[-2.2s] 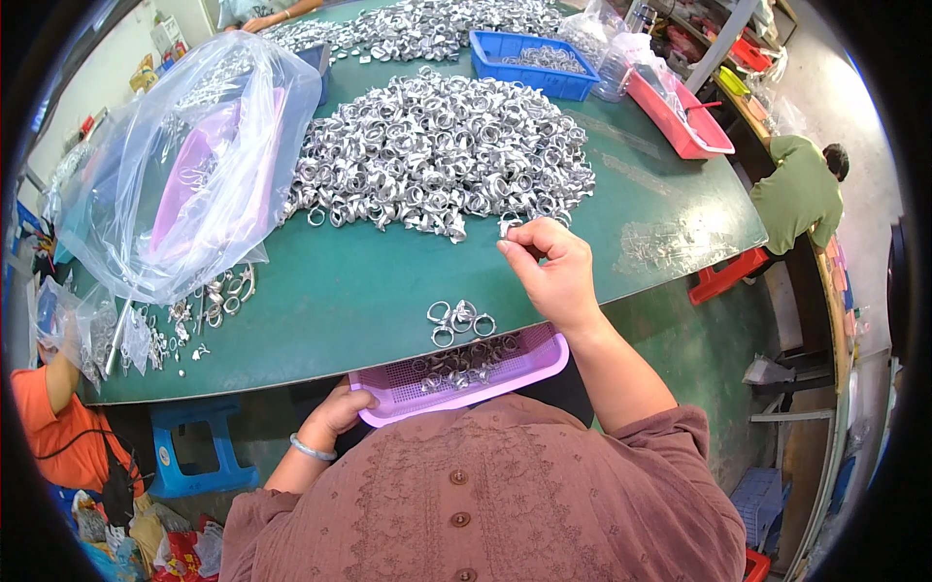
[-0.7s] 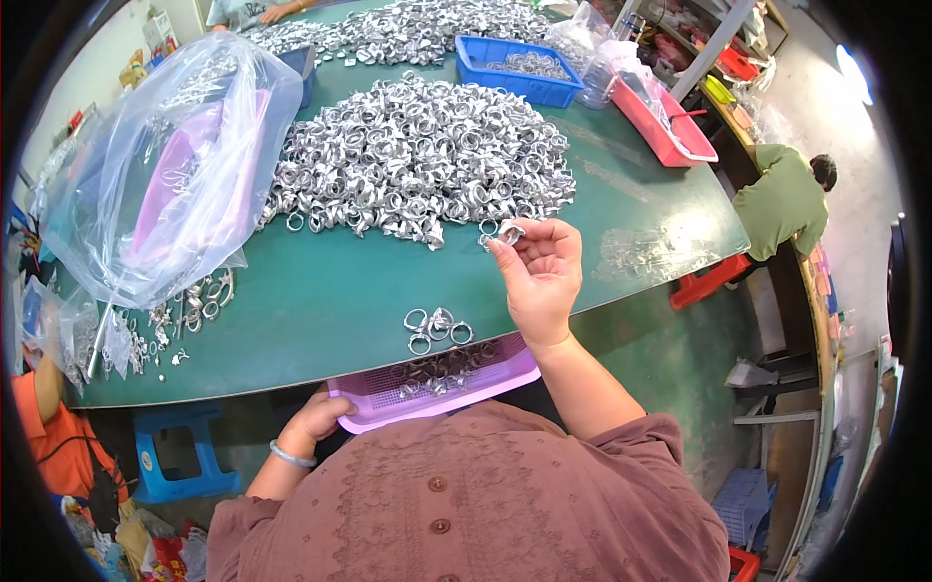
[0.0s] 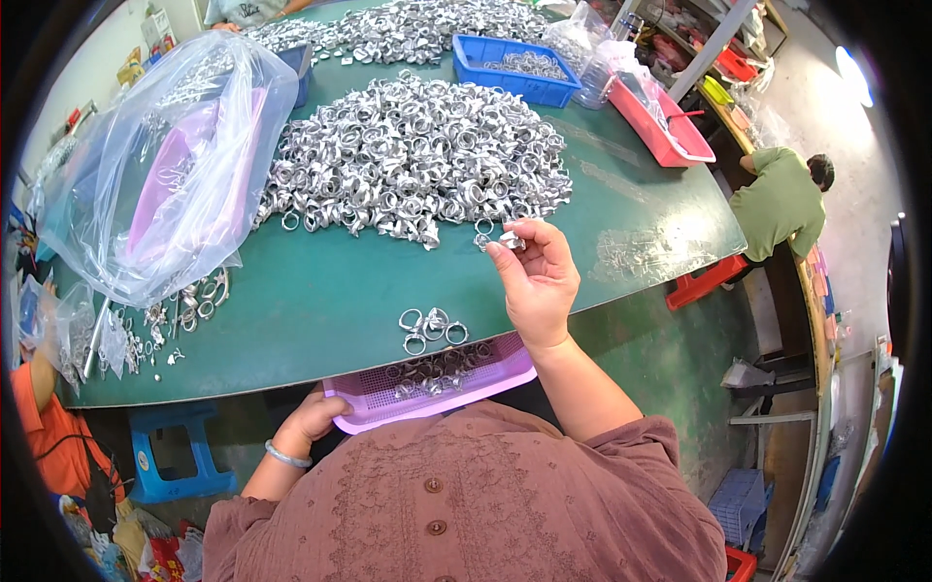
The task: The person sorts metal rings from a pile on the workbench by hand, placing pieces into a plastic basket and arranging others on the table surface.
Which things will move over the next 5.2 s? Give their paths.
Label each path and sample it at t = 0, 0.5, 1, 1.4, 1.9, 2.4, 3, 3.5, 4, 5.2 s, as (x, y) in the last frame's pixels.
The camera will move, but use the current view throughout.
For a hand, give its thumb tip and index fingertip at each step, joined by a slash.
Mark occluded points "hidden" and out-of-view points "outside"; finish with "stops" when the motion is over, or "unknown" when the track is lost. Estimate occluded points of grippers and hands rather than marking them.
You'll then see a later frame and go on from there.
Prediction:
silver metal ring: (511, 240) (512, 244) (507, 237) (506, 241) (504, 248) (510, 249) (511, 267) (470, 278) hidden (432, 304)
silver metal ring: (484, 226) (484, 226) (484, 226) (484, 226) (484, 226) (484, 226) (484, 226) (484, 226) hidden (426, 250)
right hand: (493, 249)/(513, 227) (498, 245)/(520, 227) (514, 241)/(520, 225) (515, 239)/(520, 227) (515, 244)/(521, 231) (523, 242)/(518, 235) (531, 252)/(512, 244) (472, 269)/(467, 263) (452, 247)/(456, 232) (431, 263)/(442, 243)

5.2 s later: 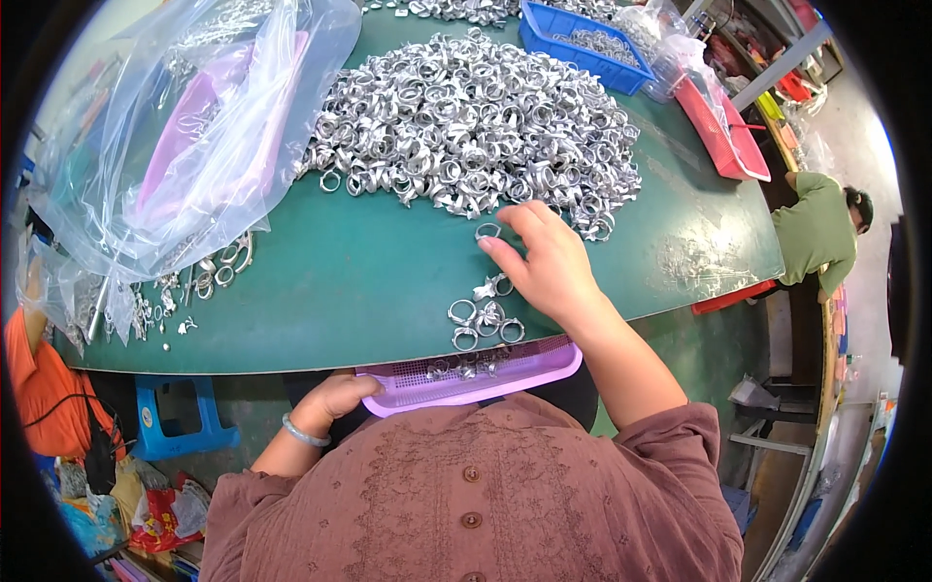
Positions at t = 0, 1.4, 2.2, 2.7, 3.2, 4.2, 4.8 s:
silver metal ring: (488, 233) (481, 253) stops
silver metal ring: hidden hidden (487, 214) (483, 276) (523, 222) (532, 215) hidden
left hand: (376, 388)/(394, 363) (375, 388)/(394, 362) (376, 388)/(394, 361) (375, 387)/(394, 359) (374, 382)/(387, 345) (378, 380)/(388, 349) (378, 381)/(390, 352)
right hand: (488, 246)/(502, 224) (496, 256)/(503, 247) (490, 245)/(490, 233) (496, 277)/(495, 266) (515, 239)/(522, 235) (514, 232)/(529, 234) (520, 228)/(538, 233)

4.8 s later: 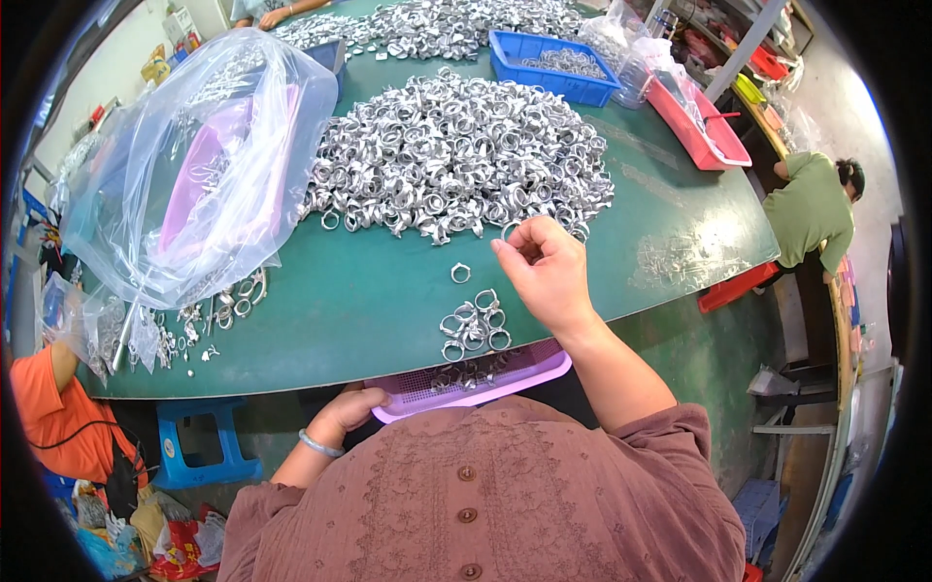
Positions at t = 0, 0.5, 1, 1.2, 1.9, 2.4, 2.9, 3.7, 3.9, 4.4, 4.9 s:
silver metal ring: hidden hidden (532, 247) (532, 247) (532, 247) (506, 245) (481, 243) (490, 259) stops
silver metal ring: hidden hidden hidden hidden hidden hidden hidden (521, 247) (521, 247) (513, 254) (505, 260)
right hand: (498, 245)/(514, 248) (504, 241)/(521, 245) (517, 210)/(527, 215) (536, 82)/(542, 89) (540, 217)/(538, 208) (501, 249)/(504, 233) (497, 246)/(500, 242) (534, 263)/(532, 240) (529, 265)/(525, 239) (504, 269)/(501, 242) (507, 264)/(500, 251)

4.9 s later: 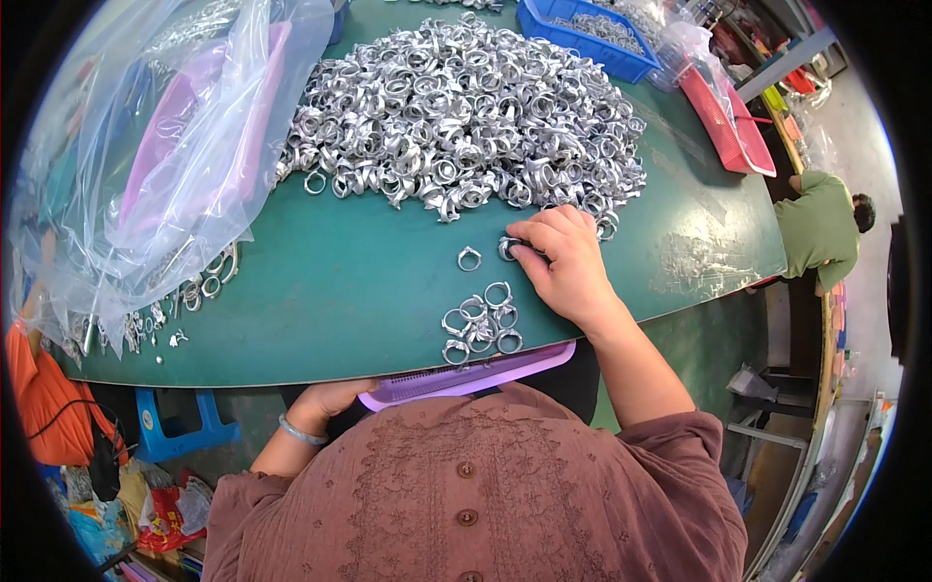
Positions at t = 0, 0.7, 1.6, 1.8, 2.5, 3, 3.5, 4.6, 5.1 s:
silver metal ring: (508, 249) (508, 249) hidden hidden (496, 250) (495, 271) (495, 271) hidden hidden
silver metal ring: (520, 244) (539, 255) hidden hidden hidden hidden hidden hidden hidden
silver metal ring: hidden hidden hidden hidden hidden hidden (493, 234) (481, 252) (481, 252)
right hand: (522, 248)/(515, 233) (549, 271)/(532, 212) (495, 317)/(491, 245) (492, 302)/(488, 239) (499, 275)/(482, 232) (483, 209)/(481, 181) (501, 233)/(492, 207) (492, 211)/(482, 192) (514, 238)/(502, 230)

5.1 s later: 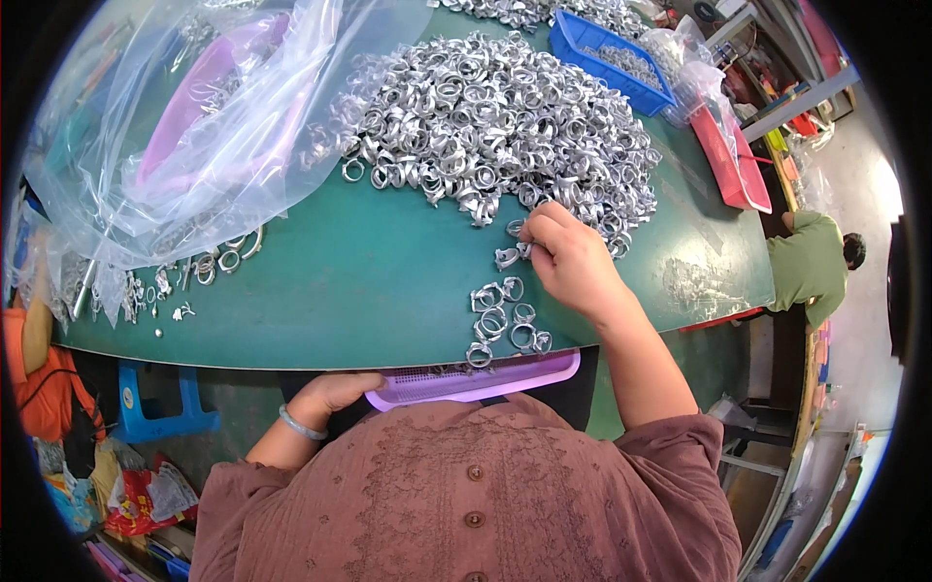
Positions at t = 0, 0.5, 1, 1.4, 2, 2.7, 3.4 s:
silver metal ring: (524, 249) (517, 256) (511, 263) hidden hidden hidden hidden
silver metal ring: (517, 228) (508, 225) (499, 222) (479, 271) (479, 271) hidden hidden
silver metal ring: hidden hidden (471, 210) (471, 210) (464, 218) (460, 290) (460, 290)
right hand: (537, 247)/(528, 239) (482, 235)/(502, 203) (513, 227)/(511, 213) (486, 227)/(489, 208) (472, 232)/(472, 211) (516, 207)/(519, 175) (530, 215)/(531, 208)

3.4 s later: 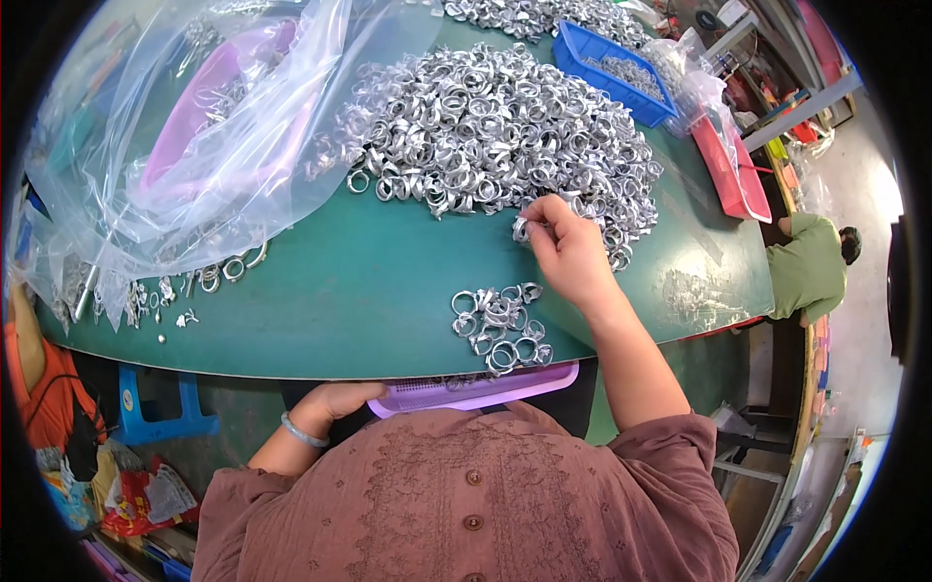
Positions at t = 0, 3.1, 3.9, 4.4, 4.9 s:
silver metal ring: hidden (520, 257) (541, 283) (524, 249) hidden
right hand: (532, 227)/(533, 221) (531, 269)/(531, 264) (549, 292)/(550, 285) (535, 268)/(526, 255) (503, 239)/(502, 208)

